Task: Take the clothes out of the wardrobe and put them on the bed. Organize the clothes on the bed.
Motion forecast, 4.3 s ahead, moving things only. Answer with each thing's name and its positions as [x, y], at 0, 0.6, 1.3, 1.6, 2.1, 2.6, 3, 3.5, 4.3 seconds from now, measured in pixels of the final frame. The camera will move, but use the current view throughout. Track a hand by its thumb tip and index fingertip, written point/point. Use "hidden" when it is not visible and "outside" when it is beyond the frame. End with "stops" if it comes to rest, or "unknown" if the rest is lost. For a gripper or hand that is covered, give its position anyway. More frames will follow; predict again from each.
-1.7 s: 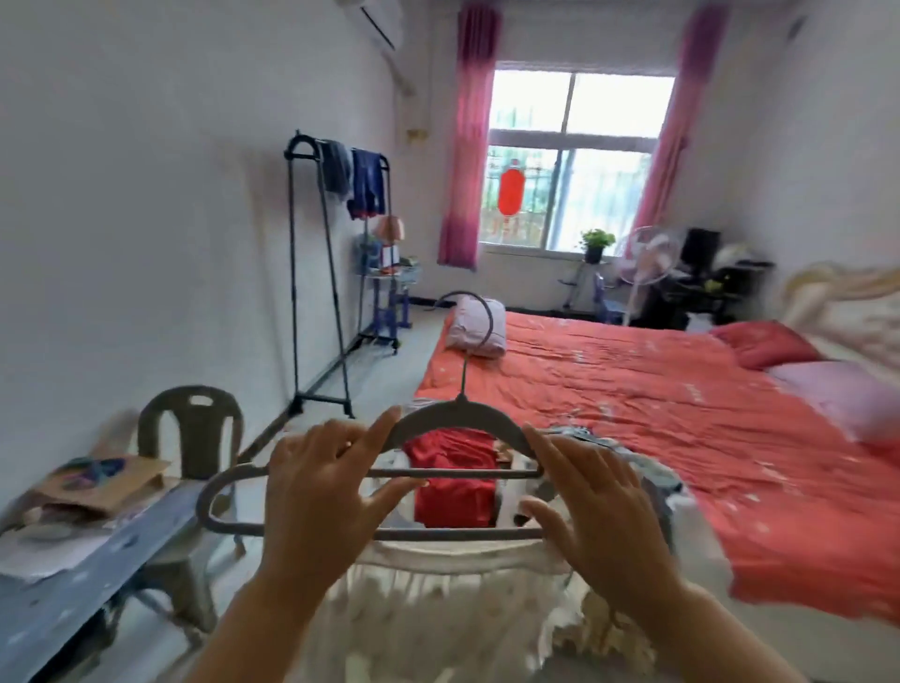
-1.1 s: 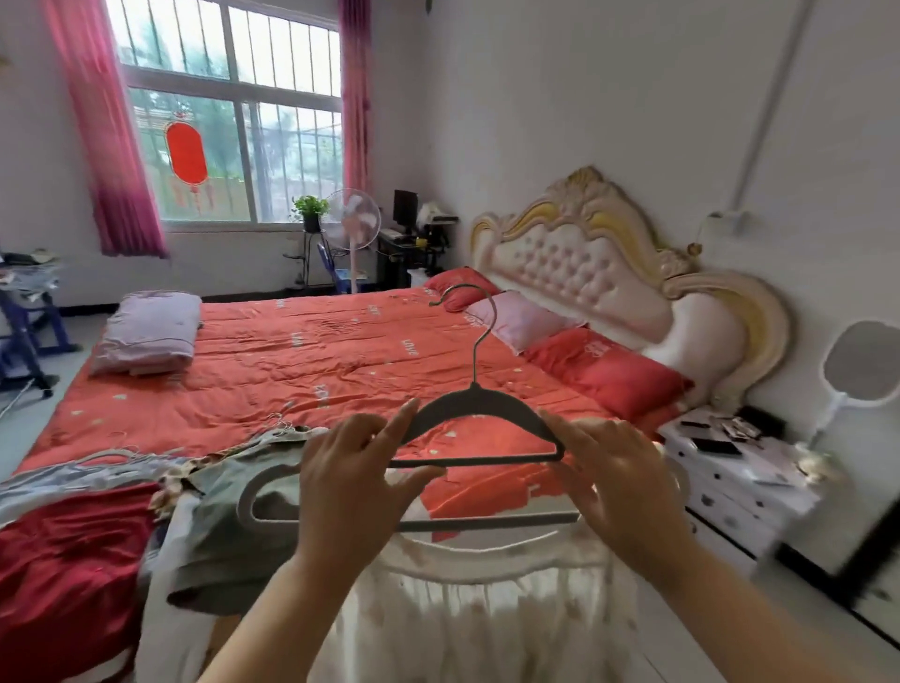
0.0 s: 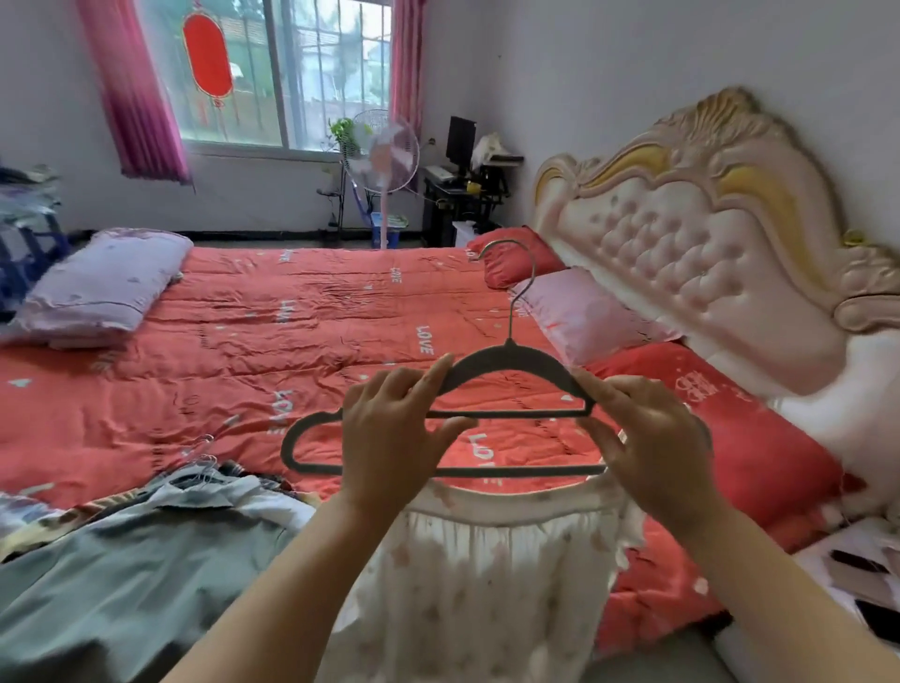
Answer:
cream floral dress on gray hanger: [485, 584] [454, 426] [407, 411] [399, 442] [392, 478] [389, 463] stops
olive green collared shirt on hanger: [127, 599] [127, 599] [127, 599] [127, 599] [127, 599] [127, 599] [127, 599] [127, 599] [182, 602]
left hand: [474, 415]/[443, 357] [434, 332]/[409, 301] [373, 362]/[359, 341] [371, 445]/[351, 407] [377, 459]/[352, 445] [352, 443]/[335, 427] [304, 434]/[285, 415] [208, 476]/[181, 454] [147, 508]/[135, 486]
right hand: [581, 422]/[578, 362] [500, 339]/[494, 297] [427, 354]/[417, 328] [406, 384]/[399, 366] [400, 442]/[402, 433] [382, 438]/[383, 426] [331, 422]/[328, 409] [261, 450]/[257, 434] [192, 482]/[201, 471]

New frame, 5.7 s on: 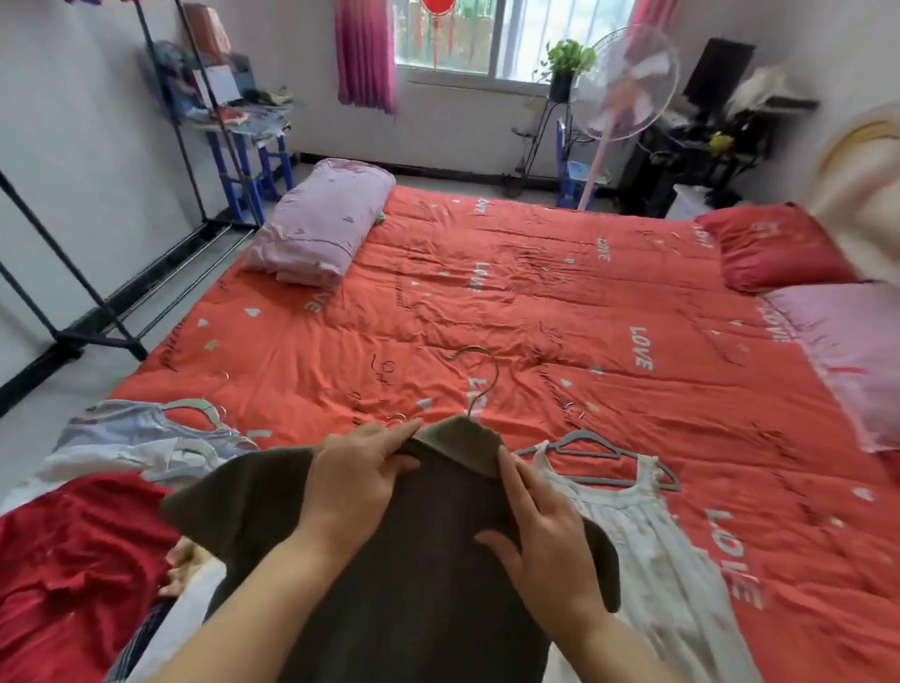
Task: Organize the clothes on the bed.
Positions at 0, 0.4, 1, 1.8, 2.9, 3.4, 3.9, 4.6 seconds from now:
olive green collared shirt on hanger: [415, 563] [585, 608] outside [819, 617] [745, 554] stops
left hand: [414, 458]/[420, 416] [651, 495]/[663, 431] outside [837, 485]/[828, 455] [655, 526]/[633, 487] [331, 635]/[318, 567] [106, 633]/[104, 570] [87, 515]/[96, 474]
right hand: [470, 545]/[495, 443] [758, 620]/[802, 525] outside outside [724, 591]/[700, 529] [408, 640]/[397, 563] [209, 614]/[207, 549] [175, 475]/[177, 465]

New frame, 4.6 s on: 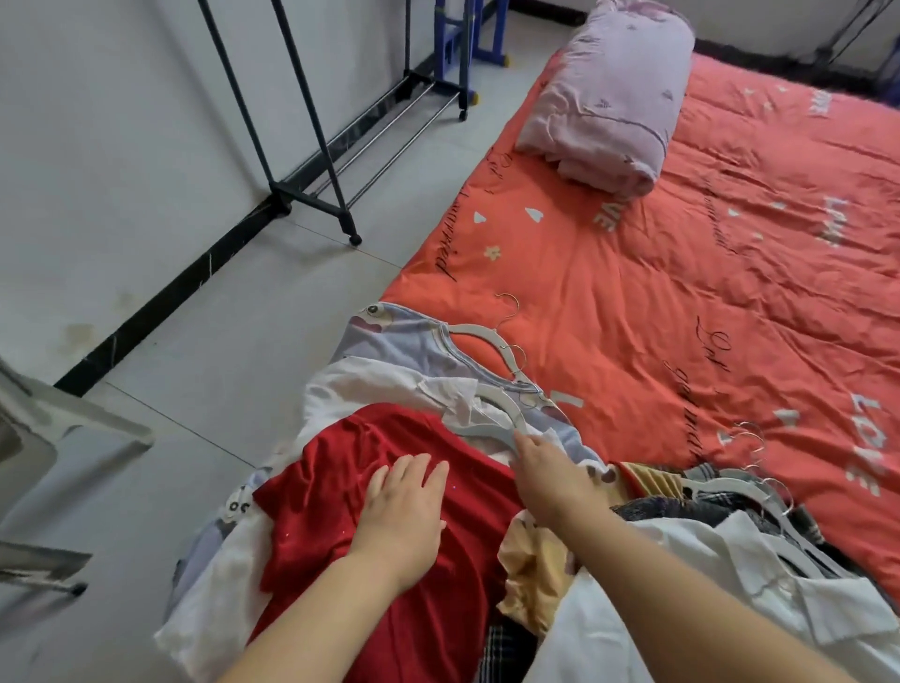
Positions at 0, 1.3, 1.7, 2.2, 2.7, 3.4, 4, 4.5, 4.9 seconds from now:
red top on hanger: [387, 542] [363, 585] hidden hidden hidden hidden outside outside outside
left hand: [447, 500]/[447, 438] [368, 430]/[400, 365] unknown
right hand: [521, 457]/[510, 435] [512, 494]/[581, 371] unknown

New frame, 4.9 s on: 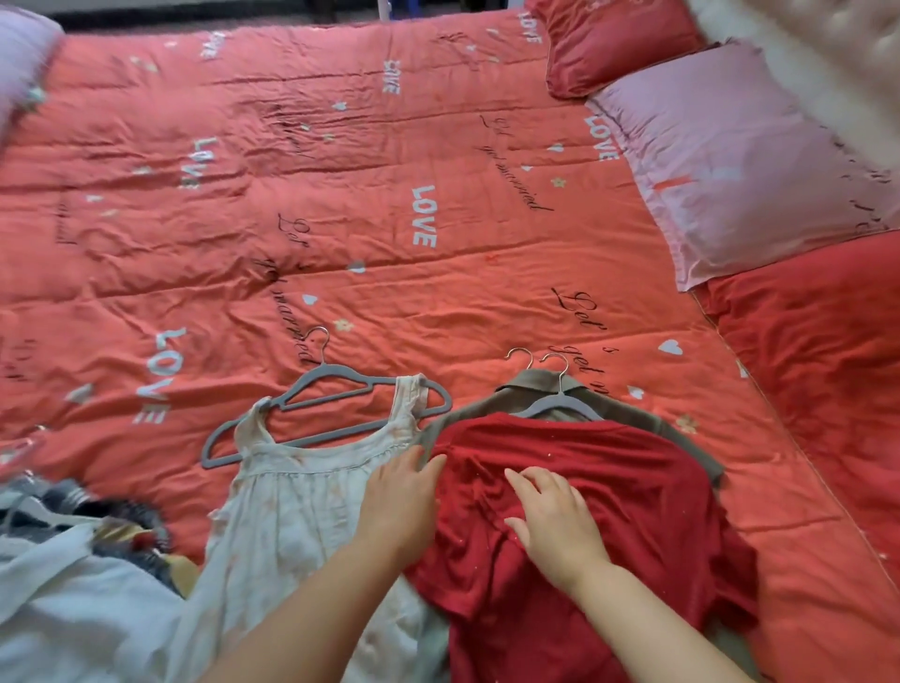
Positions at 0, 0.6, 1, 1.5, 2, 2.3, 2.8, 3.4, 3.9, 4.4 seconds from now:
left hand: [436, 485]/[447, 436] outside/[4, 642] outside outside outside outside outside outside outside unknown
right hand: [505, 565]/[507, 498] outside/[130, 635] outside outside outside outside outside outside outside unknown

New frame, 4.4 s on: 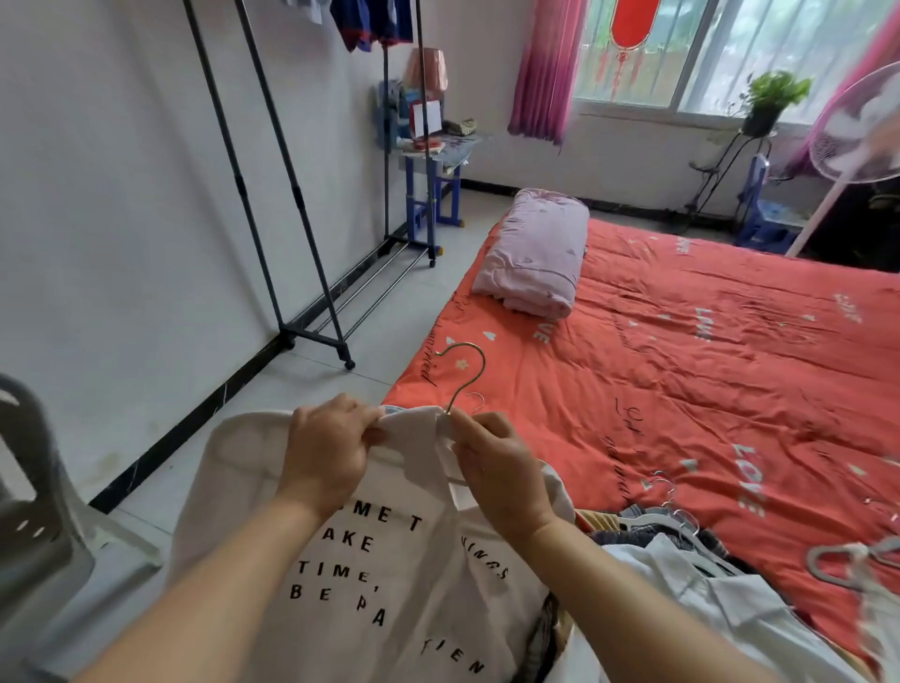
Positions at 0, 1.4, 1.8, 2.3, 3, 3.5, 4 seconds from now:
white shirt with black lettering on hanger: [387, 563] outside outside outside outside outside outside

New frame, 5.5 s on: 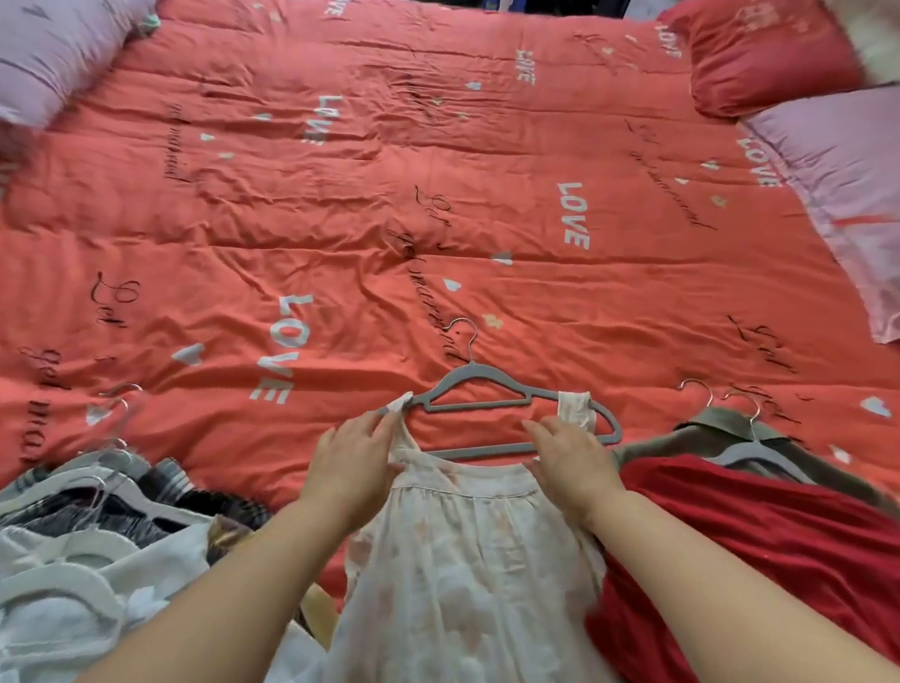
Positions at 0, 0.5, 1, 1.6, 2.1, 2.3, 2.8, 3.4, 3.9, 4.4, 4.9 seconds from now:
cream floral dress on gray hanger: [471, 570] [473, 556] outside hidden hidden hidden hidden hidden hidden outside outside
left hand: [406, 447]/[399, 389] [407, 425]/[399, 374] [229, 417]/[264, 345] unknown
right hand: [520, 449]/[519, 408] [502, 405]/[509, 354] [476, 407]/[498, 278] unknown

